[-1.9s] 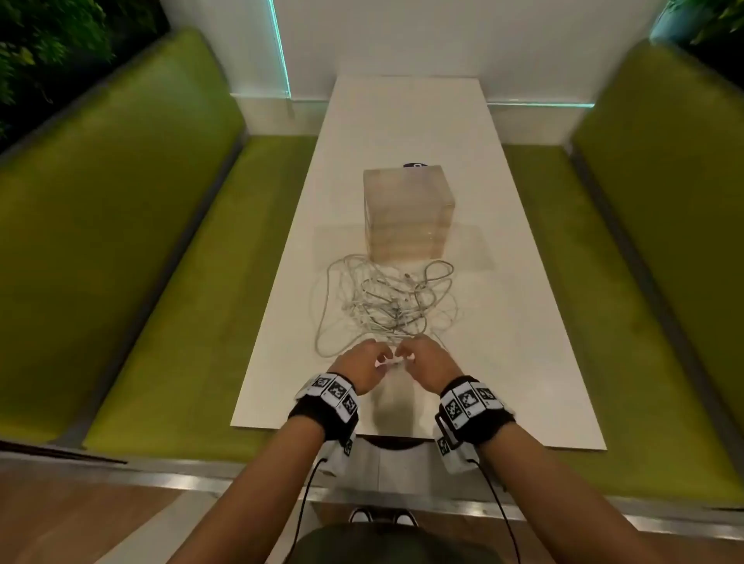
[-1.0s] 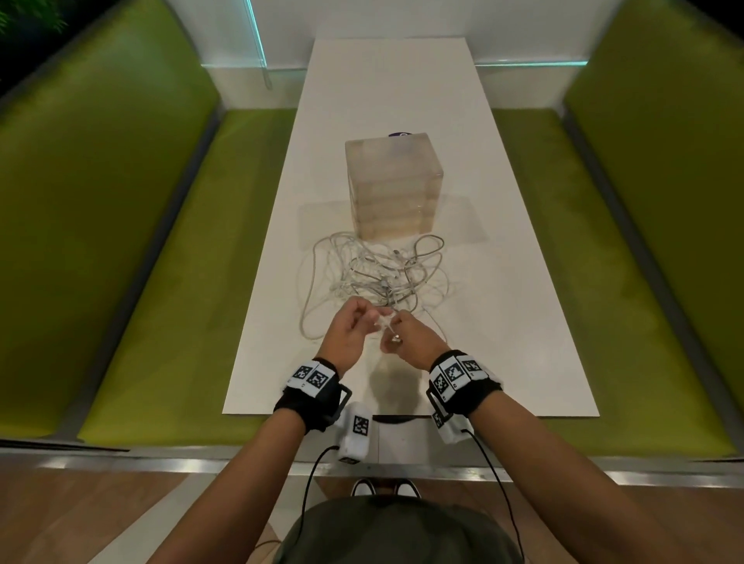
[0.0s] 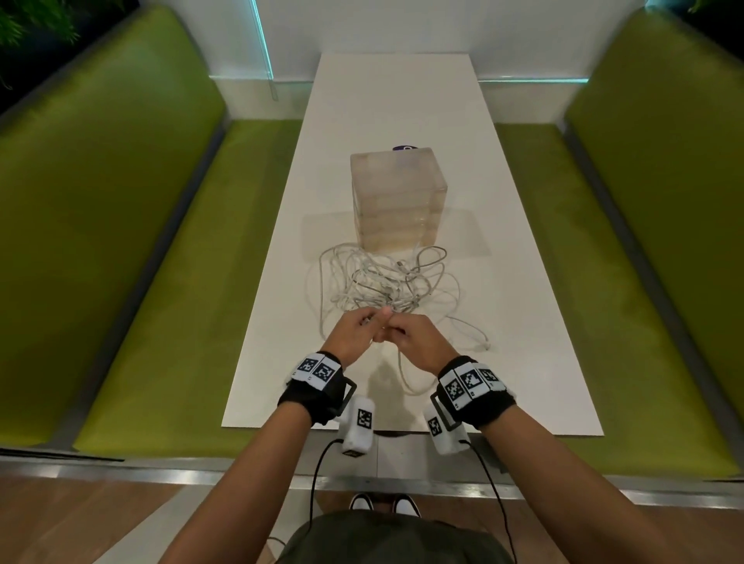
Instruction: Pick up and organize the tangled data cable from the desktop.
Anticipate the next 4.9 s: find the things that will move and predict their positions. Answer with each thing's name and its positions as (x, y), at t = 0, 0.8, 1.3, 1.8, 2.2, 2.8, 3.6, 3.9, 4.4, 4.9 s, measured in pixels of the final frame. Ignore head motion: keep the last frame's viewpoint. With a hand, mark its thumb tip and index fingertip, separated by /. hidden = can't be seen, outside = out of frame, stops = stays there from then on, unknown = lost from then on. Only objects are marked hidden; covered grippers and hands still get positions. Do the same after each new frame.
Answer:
left hand: (388, 308)/(392, 323) (335, 298)/(333, 314) (398, 303)/(387, 319) (370, 316)/(367, 327) (317, 306)/(316, 315) (351, 315)/(355, 324) (363, 325)/(379, 328) (360, 325)/(368, 336) (364, 321)/(375, 334) (387, 321)/(419, 329)
right hand: (383, 333)/(378, 339) (397, 300)/(395, 305) (395, 310)/(390, 318) (389, 316)/(385, 317) (428, 308)/(420, 308) (374, 354)/(372, 358) (372, 405)/(367, 366) (409, 391)/(414, 387) (426, 375)/(427, 373) (394, 342)/(397, 337)

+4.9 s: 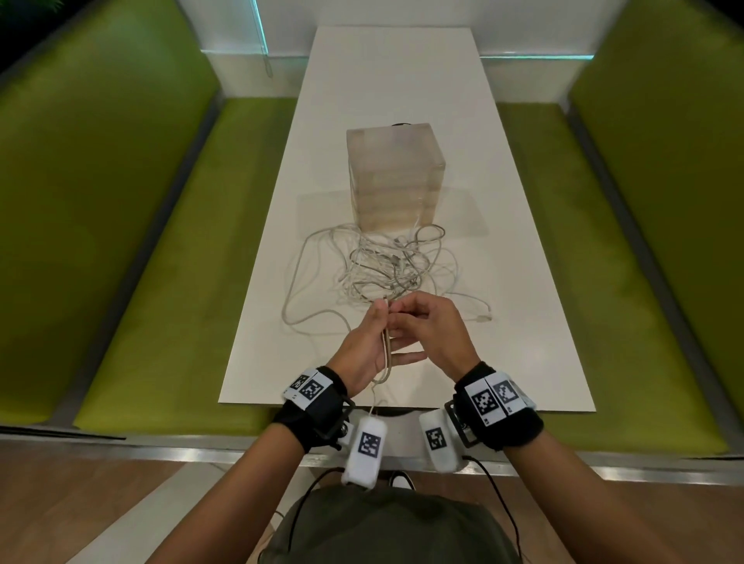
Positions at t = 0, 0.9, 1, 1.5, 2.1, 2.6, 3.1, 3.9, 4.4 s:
left hand: (382, 297)/(415, 306) (367, 298)/(359, 269) (366, 306)/(366, 276) (353, 297)/(374, 306) (293, 253)/(310, 270) (309, 278)/(332, 287) (350, 289)/(366, 289) (173, 210)/(208, 213) (333, 291)/(355, 297)
right hand: (390, 318)/(392, 313) (367, 339)/(361, 356) (370, 333)/(366, 353) (363, 356)/(361, 373) (378, 336)/(394, 354) (399, 314)/(411, 334) (384, 313)/(394, 336) (405, 399)/(399, 406) (385, 348)/(361, 346)

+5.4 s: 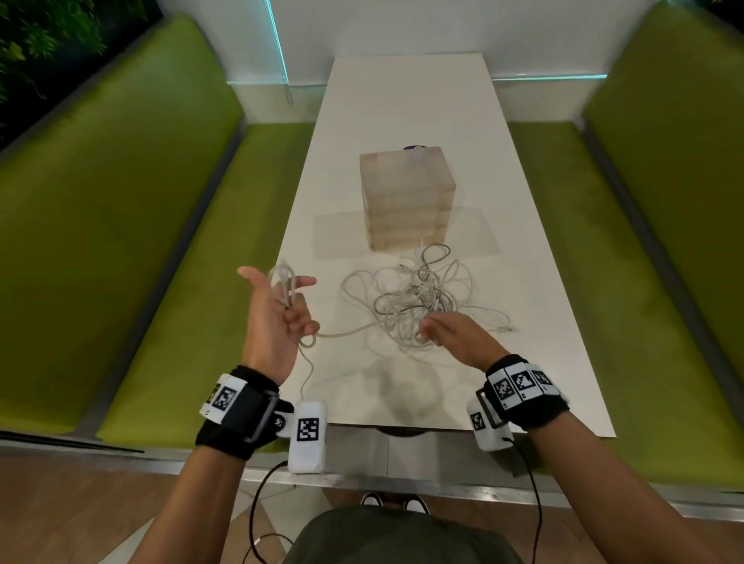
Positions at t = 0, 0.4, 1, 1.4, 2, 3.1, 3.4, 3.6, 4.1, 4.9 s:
tangled white data cables: (407, 303) (410, 296) (404, 304) (402, 296) (400, 310) (397, 311) (407, 313) (403, 309) (402, 312) (414, 322)
left hand: (259, 264)/(316, 284) (390, 309)/(405, 316) (267, 265)/(288, 283) (389, 305)/(389, 331) (309, 273)/(311, 282) (366, 322)/(346, 365) (369, 319)/(374, 373) (348, 305)/(376, 345) (370, 320)/(378, 342) (318, 291)/(335, 304)
right hand: (423, 322)/(429, 341) (384, 317)/(385, 339) (418, 316)/(416, 333) (390, 317)/(390, 334) (419, 306)/(419, 324) (392, 344)/(375, 296) (394, 366)/(385, 367) (401, 357)/(394, 357) (391, 343)/(382, 345) (393, 446)/(385, 445)

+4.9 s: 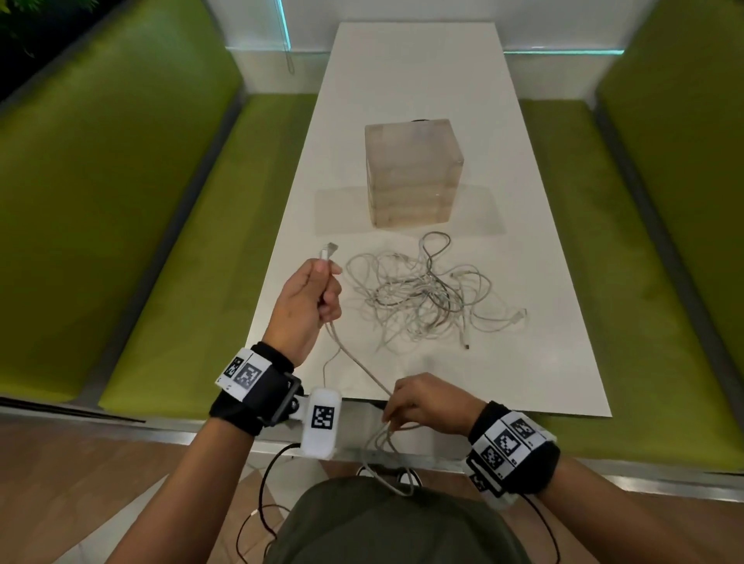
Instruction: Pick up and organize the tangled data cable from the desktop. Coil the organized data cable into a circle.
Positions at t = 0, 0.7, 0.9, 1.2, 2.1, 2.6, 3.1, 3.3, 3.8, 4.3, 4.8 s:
tangled white data cables: (417, 298) (420, 298) (421, 296) (423, 296) (421, 294) (421, 294) (418, 292) (410, 287) (408, 288) (406, 285) (412, 278)
left hand: (320, 263)/(338, 277) (332, 258)/(343, 274) (336, 256)/(347, 274) (355, 267)/(361, 277) (412, 253)/(427, 263) (406, 248)/(416, 259) (369, 213)/(387, 228) (332, 193)/(351, 207) (401, 248)/(382, 254) (388, 224)/(394, 233) (333, 191)/(345, 214)
right hand: (392, 419)/(383, 418) (395, 406)/(395, 394) (395, 408)/(392, 404) (418, 382)/(400, 375) (421, 268)/(420, 255) (422, 244)/(432, 232) (405, 282)/(409, 287) (407, 277)/(411, 279) (403, 262)/(399, 270) (392, 268)/(394, 272) (406, 266)/(404, 272)

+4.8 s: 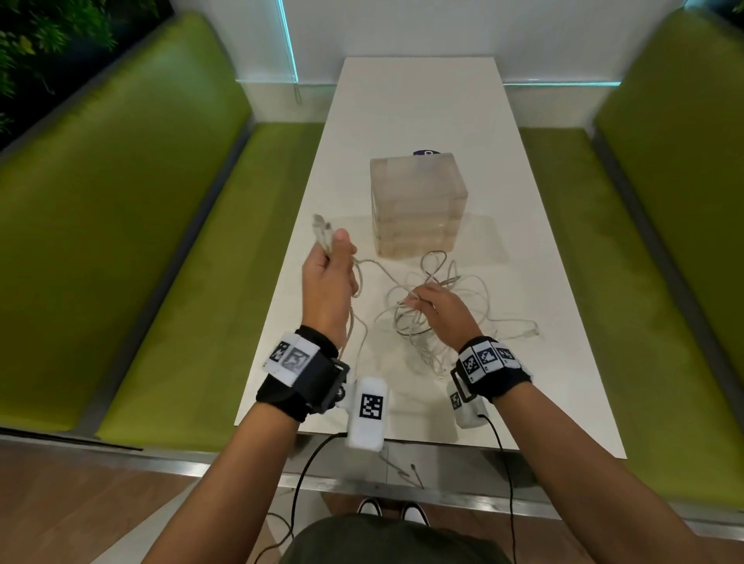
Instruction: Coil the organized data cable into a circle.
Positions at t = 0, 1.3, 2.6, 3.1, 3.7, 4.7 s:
tangled white data cables: (417, 314) (420, 316) (420, 315) (427, 334) (430, 322) (439, 329)
left hand: (339, 232)/(351, 255) (319, 250)/(321, 271) (328, 253)/(323, 268) (359, 322)/(341, 337) (362, 334)/(360, 329) (349, 305)/(360, 313)
right hand: (411, 300)/(409, 305) (426, 305)/(416, 305) (423, 312)/(424, 315) (399, 335)/(384, 279) (394, 369)/(394, 369) (412, 403)/(398, 405)

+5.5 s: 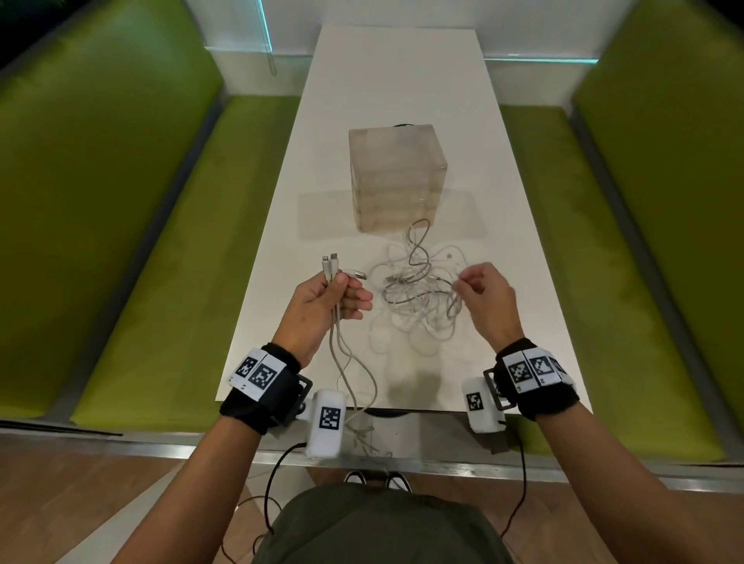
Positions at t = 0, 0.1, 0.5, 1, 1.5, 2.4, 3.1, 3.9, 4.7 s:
tangled white data cables: (416, 291) (410, 287) (402, 297) (396, 288) (388, 297) (393, 293) (402, 293) (409, 287) (403, 294)
left hand: (342, 274)/(361, 285) (352, 273)/(372, 283) (371, 273)/(391, 272) (343, 253)/(360, 263) (307, 236)/(324, 250) (310, 221)/(311, 236) (387, 275)/(385, 288) (295, 239)/(289, 259) (315, 233)/(312, 255)
right hand: (457, 283)/(461, 279) (428, 277)/(435, 270) (382, 291)/(380, 283) (371, 307)/(377, 308) (398, 270)/(390, 285) (408, 279)/(405, 287) (394, 272)/(384, 272) (462, 287)/(436, 267) (378, 303)/(376, 291)

